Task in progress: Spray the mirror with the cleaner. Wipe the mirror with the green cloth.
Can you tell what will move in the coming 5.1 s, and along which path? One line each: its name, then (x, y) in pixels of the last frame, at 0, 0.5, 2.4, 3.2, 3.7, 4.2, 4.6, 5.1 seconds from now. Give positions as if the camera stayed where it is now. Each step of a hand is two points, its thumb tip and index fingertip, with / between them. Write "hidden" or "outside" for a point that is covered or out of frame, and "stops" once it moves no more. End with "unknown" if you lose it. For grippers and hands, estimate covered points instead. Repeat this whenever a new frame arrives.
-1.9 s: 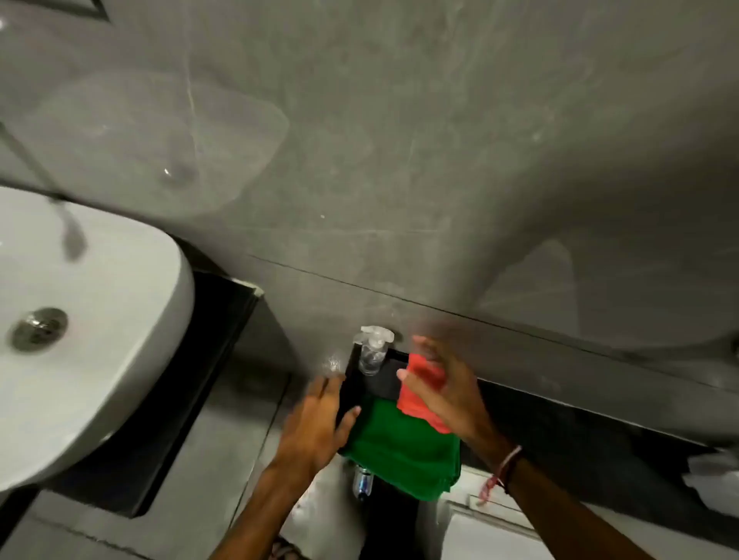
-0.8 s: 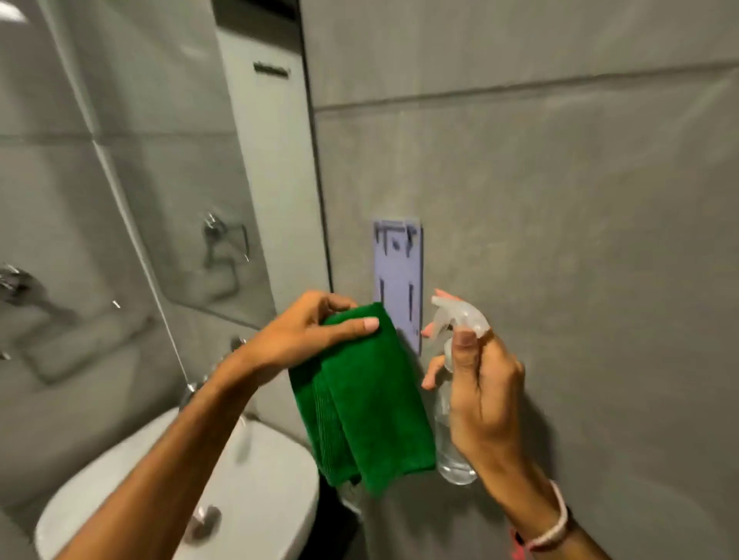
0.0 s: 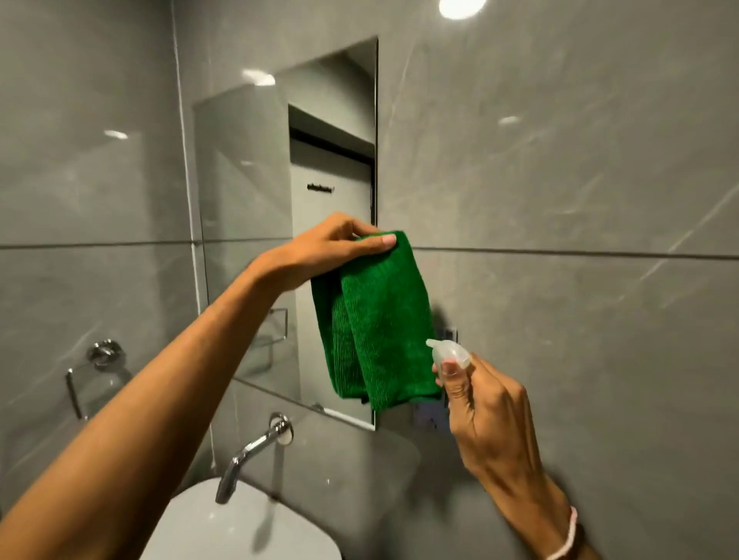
clear spray bottle: (460, 398) outside hidden hidden hidden hidden hidden hidden
green cloth: (375, 323) (411, 463) (349, 93) (243, 350) (348, 94) (327, 377) (357, 192) (570, 20)
left hand: (394, 242)/(401, 262) (427, 380)/(431, 391) (379, 82)/(358, 35) (235, 339)/(220, 345) (375, 78)/(356, 37) (338, 361)/(305, 357) (367, 179)/(324, 153) (564, 81)/outside
right hand: (457, 355)/(433, 356) outside (394, 138)/(404, 87) unknown

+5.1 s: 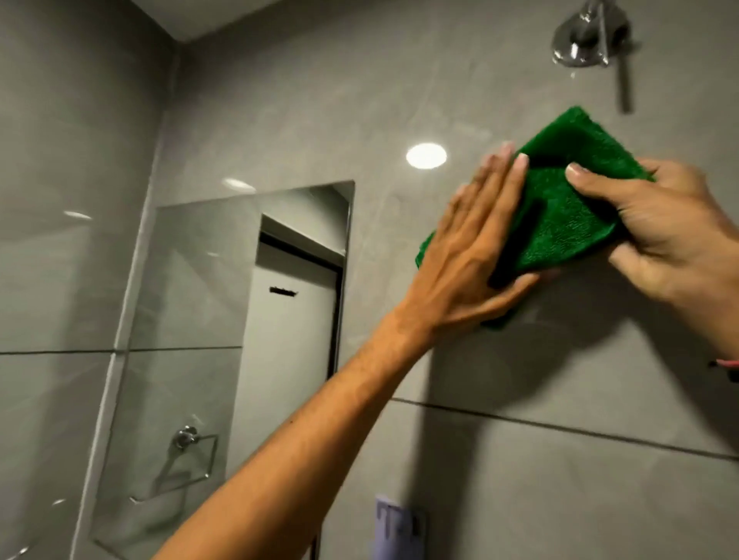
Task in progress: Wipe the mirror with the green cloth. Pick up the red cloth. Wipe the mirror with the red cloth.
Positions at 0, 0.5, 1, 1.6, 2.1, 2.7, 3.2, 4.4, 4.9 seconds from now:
green cloth: (540, 208) outside hidden hidden hidden hidden hidden hidden hidden
red cloth: hidden hidden hidden outside outside (290, 545) (330, 225) (329, 235) (125, 429)
left hand: (535, 254)/(500, 166) outside unknown
right hand: (560, 168)/(554, 160) outside unknown

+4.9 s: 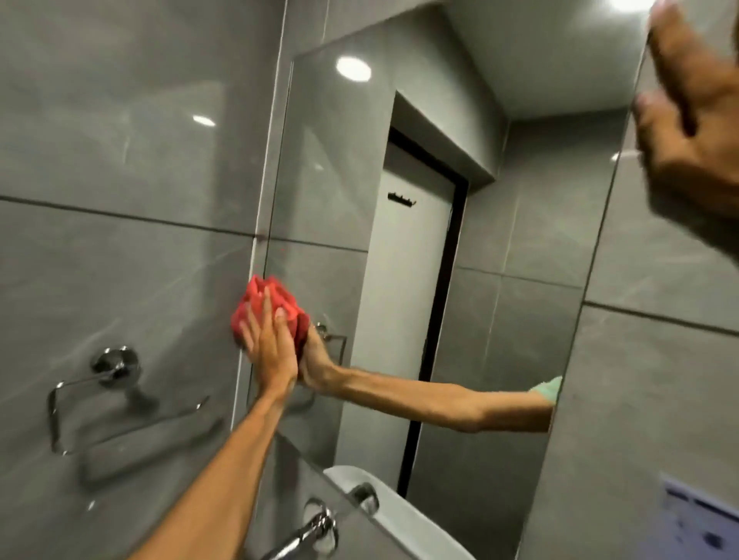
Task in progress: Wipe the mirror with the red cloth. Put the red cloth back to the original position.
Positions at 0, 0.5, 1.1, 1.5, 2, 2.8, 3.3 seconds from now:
red cloth: (269, 316) (414, 219) (379, 380) (452, 411) outside hidden hidden
left hand: (276, 314)/(260, 292) (457, 202)/(427, 171) (411, 404)/(385, 363) (509, 401)/(472, 375) unknown

